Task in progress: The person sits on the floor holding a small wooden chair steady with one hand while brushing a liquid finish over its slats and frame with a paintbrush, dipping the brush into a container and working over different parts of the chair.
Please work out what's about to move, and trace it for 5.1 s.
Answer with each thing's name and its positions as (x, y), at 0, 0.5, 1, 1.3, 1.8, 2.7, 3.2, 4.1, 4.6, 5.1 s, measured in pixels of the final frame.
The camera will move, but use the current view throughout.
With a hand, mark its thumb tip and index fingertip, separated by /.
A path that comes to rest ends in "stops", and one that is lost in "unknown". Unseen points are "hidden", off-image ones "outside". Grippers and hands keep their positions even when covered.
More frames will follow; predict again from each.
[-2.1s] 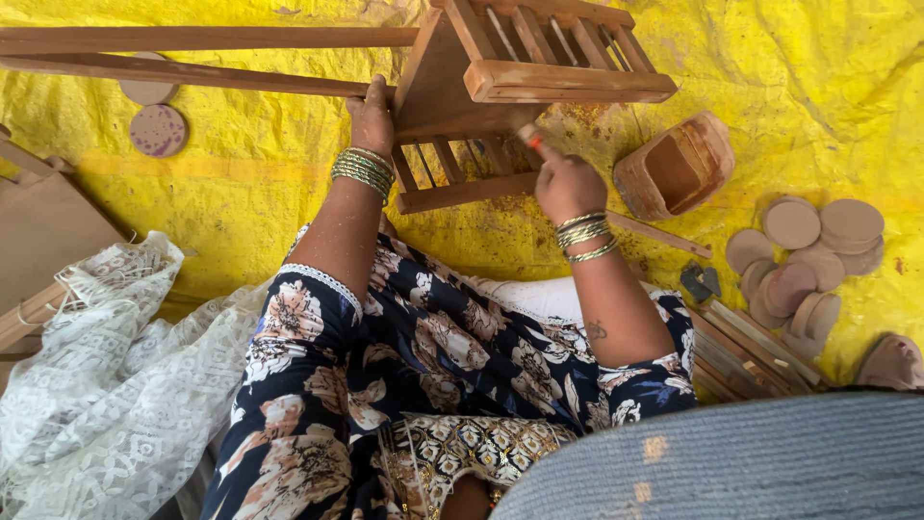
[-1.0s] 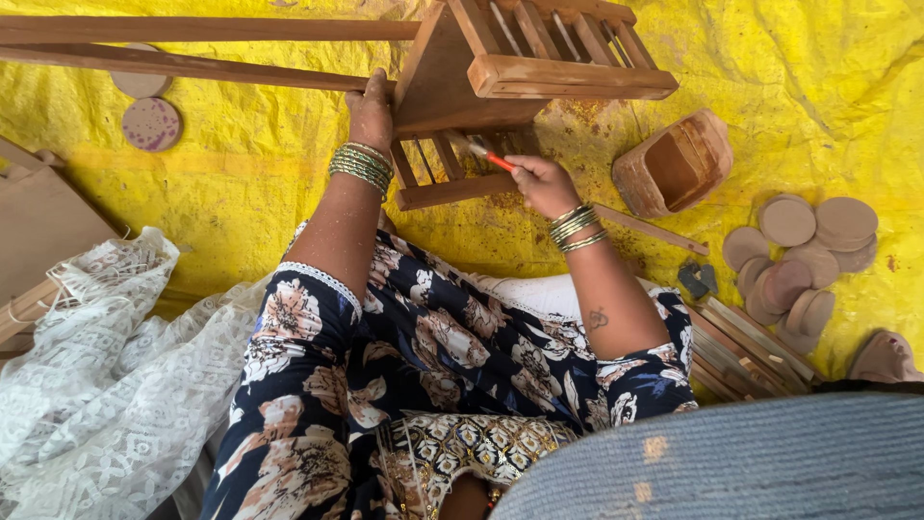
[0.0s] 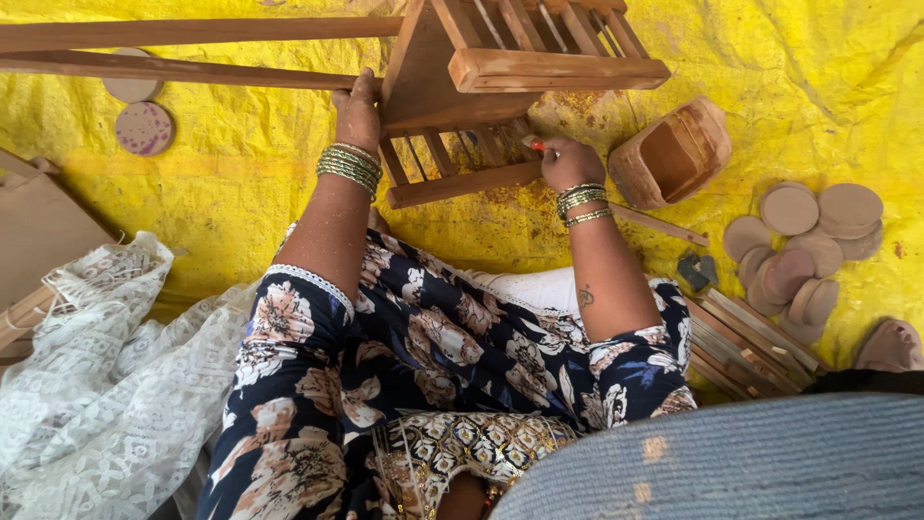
orange-handled paintbrush: (533, 143) (537, 146) (537, 143) (575, 134) (563, 136) (546, 142) (536, 161) (485, 184) (538, 176) (569, 190)
left hand: (366, 69)/(359, 72) (365, 69)/(359, 73) (371, 73)/(358, 73) (374, 76)/(359, 74) (378, 74)/(363, 78) (375, 75)/(358, 77) (390, 79)/(351, 80) (391, 78)/(360, 82) (410, 79)/(349, 89) (410, 75)/(383, 79)
right hand: (545, 152)/(542, 146) (548, 152)/(540, 143) (545, 146)/(544, 140) (571, 140)/(571, 131) (549, 124)/(554, 126) (548, 136)/(552, 145) (531, 152)/(528, 160) (518, 162)/(508, 177) (545, 176)/(541, 183) (557, 186)/(554, 182)

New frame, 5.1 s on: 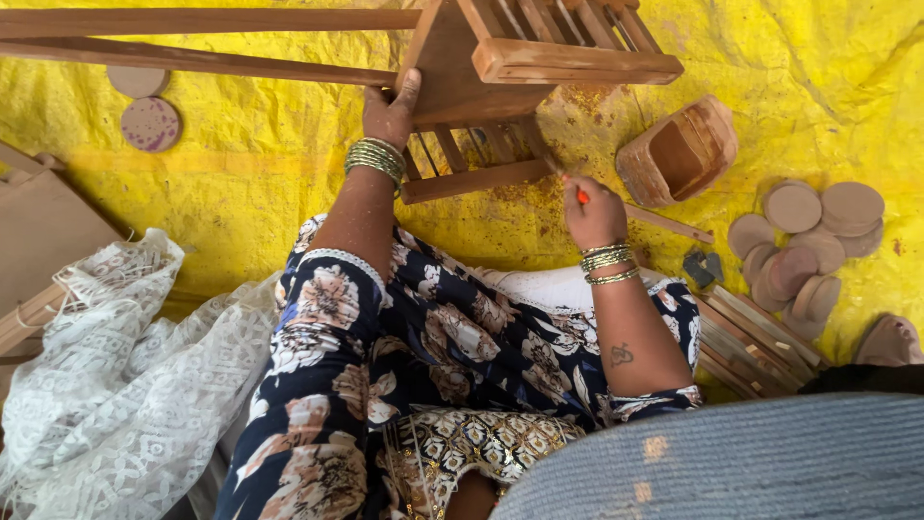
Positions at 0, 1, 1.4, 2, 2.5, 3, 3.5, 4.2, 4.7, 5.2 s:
small wooden chair: (453, 68) (436, 74) stops
orange-handled paintbrush: (573, 188) (499, 189) (530, 178) (550, 165) (530, 162) (586, 127) (458, 112) (529, 120) (490, 118) (474, 126)
right hand: (561, 184)/(559, 179) (529, 181)/(516, 187) (542, 175)/(539, 177) (558, 162)/(556, 163) (551, 150)/(546, 158) (580, 125)/(586, 111) (475, 154)/(478, 122) (534, 133)/(541, 104) (504, 155)/(507, 126) (488, 155)/(489, 125)

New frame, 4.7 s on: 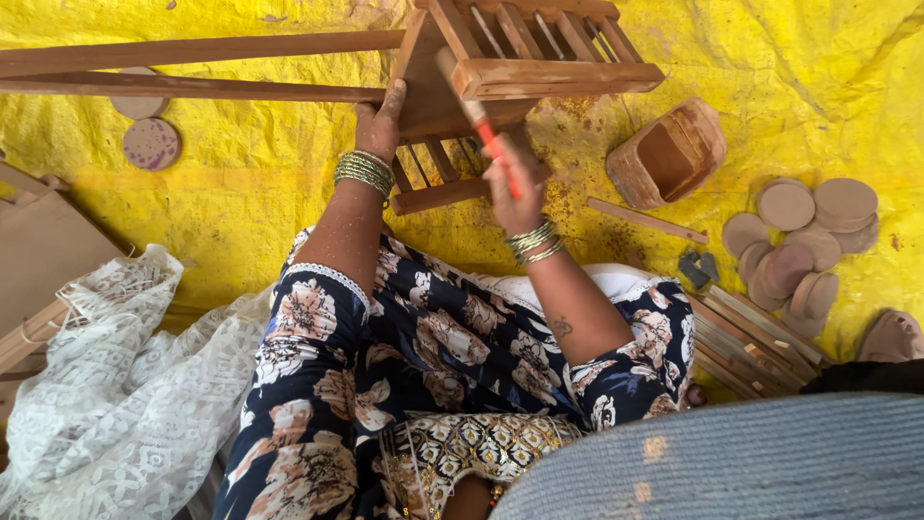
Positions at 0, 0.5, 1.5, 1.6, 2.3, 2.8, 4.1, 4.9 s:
orange-handled paintbrush: (482, 127) (467, 135) (449, 180) (477, 152) (451, 168) (492, 162) (587, 135) (548, 153)
right hand: (497, 162)/(499, 134) (482, 163)/(482, 134) (456, 188)/(451, 168) (489, 161)/(485, 147) (457, 177)/(450, 164) (486, 164)/(488, 157) (573, 124)/(579, 113) (544, 135)/(544, 129)

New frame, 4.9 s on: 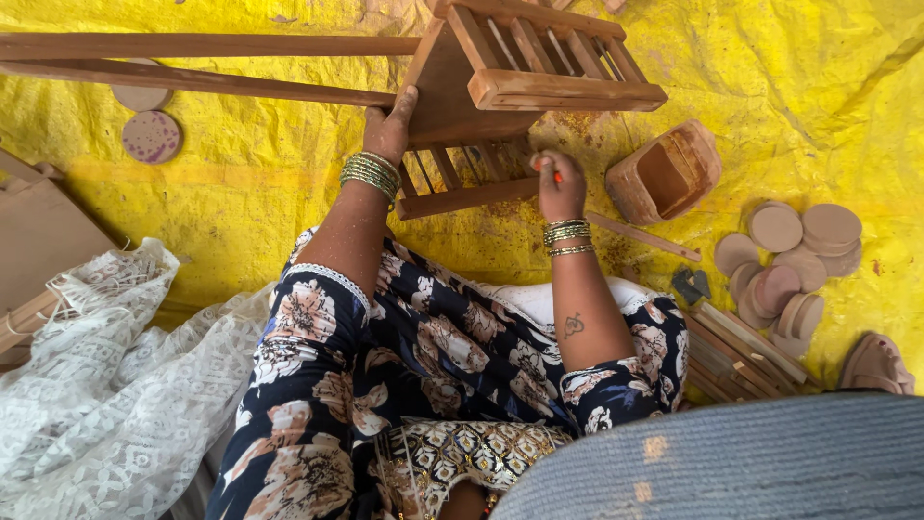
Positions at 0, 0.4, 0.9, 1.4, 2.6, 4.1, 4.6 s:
orange-handled paintbrush: (547, 166) (512, 174) (506, 171) (520, 161) (469, 176) (449, 200) (454, 201)
right hand: (544, 148)/(544, 142) (505, 170)/(504, 164) (505, 171)/(503, 169) (525, 152)/(523, 158) (474, 179)/(472, 178) (440, 209)/(442, 201) (445, 207)/(450, 199)

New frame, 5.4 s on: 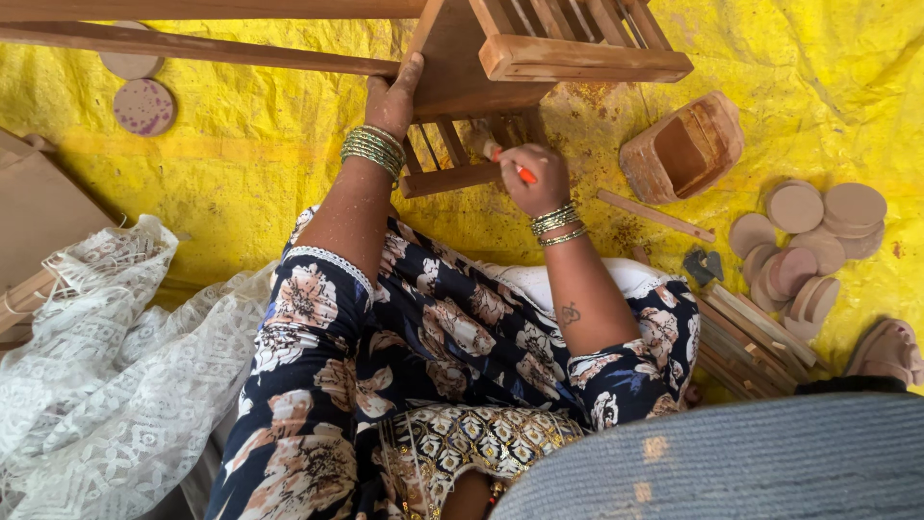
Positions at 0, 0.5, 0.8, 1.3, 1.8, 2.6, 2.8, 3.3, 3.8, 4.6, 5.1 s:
small wooden chair: (453, 58) (456, 59) (455, 59) (454, 59) (450, 59) (458, 56) (467, 59) (486, 57) (497, 58) stops
orange-handled paintbrush: (507, 160) (504, 153) (544, 130) (566, 134) (552, 137) (473, 126) (455, 129) (414, 130) (425, 148) (450, 125) (472, 82)
left hand: (418, 57)/(394, 64) (420, 57)/(398, 63) (420, 57)/(395, 66) (415, 58)/(397, 67) (414, 59)/(390, 68) (305, 37)/(331, 31) (283, 40)/(316, 26) (298, 41)/(338, 29) (314, 42)/(345, 36) (335, 36)/(348, 30) (339, 39)/(353, 36)
right hand: (504, 159)/(501, 158) (500, 159)/(502, 150) (539, 134)/(541, 127) (550, 131)/(553, 127) (541, 137)/(545, 131) (477, 170)/(478, 150) (455, 172)/(459, 148) (426, 154)/(424, 134) (430, 163)/(427, 144) (440, 159)/(437, 141) (467, 120)/(466, 85)

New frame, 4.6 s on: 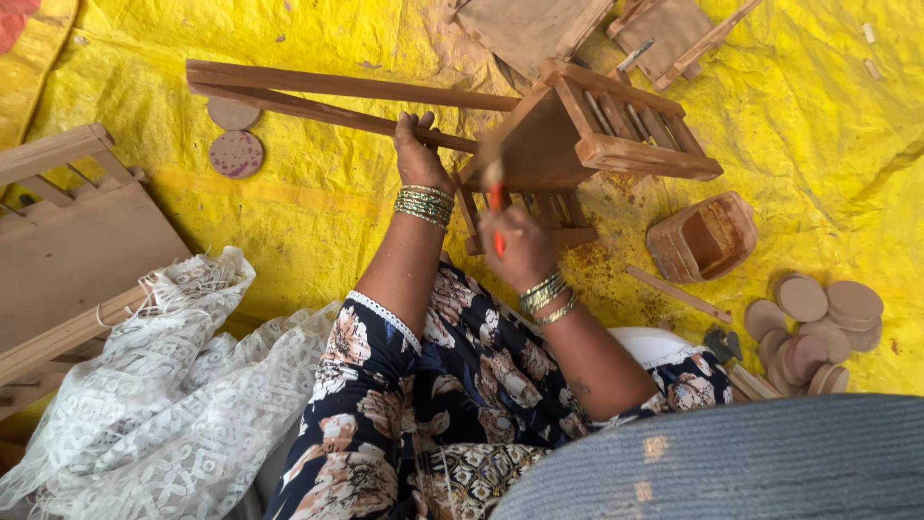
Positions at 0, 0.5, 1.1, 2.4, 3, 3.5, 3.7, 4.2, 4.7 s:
orange-handled paintbrush: (495, 195) (524, 161) (481, 225) (461, 203) (464, 202) (484, 226) (509, 200) (527, 179) (599, 196)
right hand: (483, 224)/(482, 208) (515, 192)/(519, 164) (482, 238)/(480, 211) (455, 216)/(457, 211) (459, 217)/(457, 212) (482, 251)/(481, 238) (509, 224)/(503, 211) (534, 213)/(536, 188) (593, 202)/(607, 182)

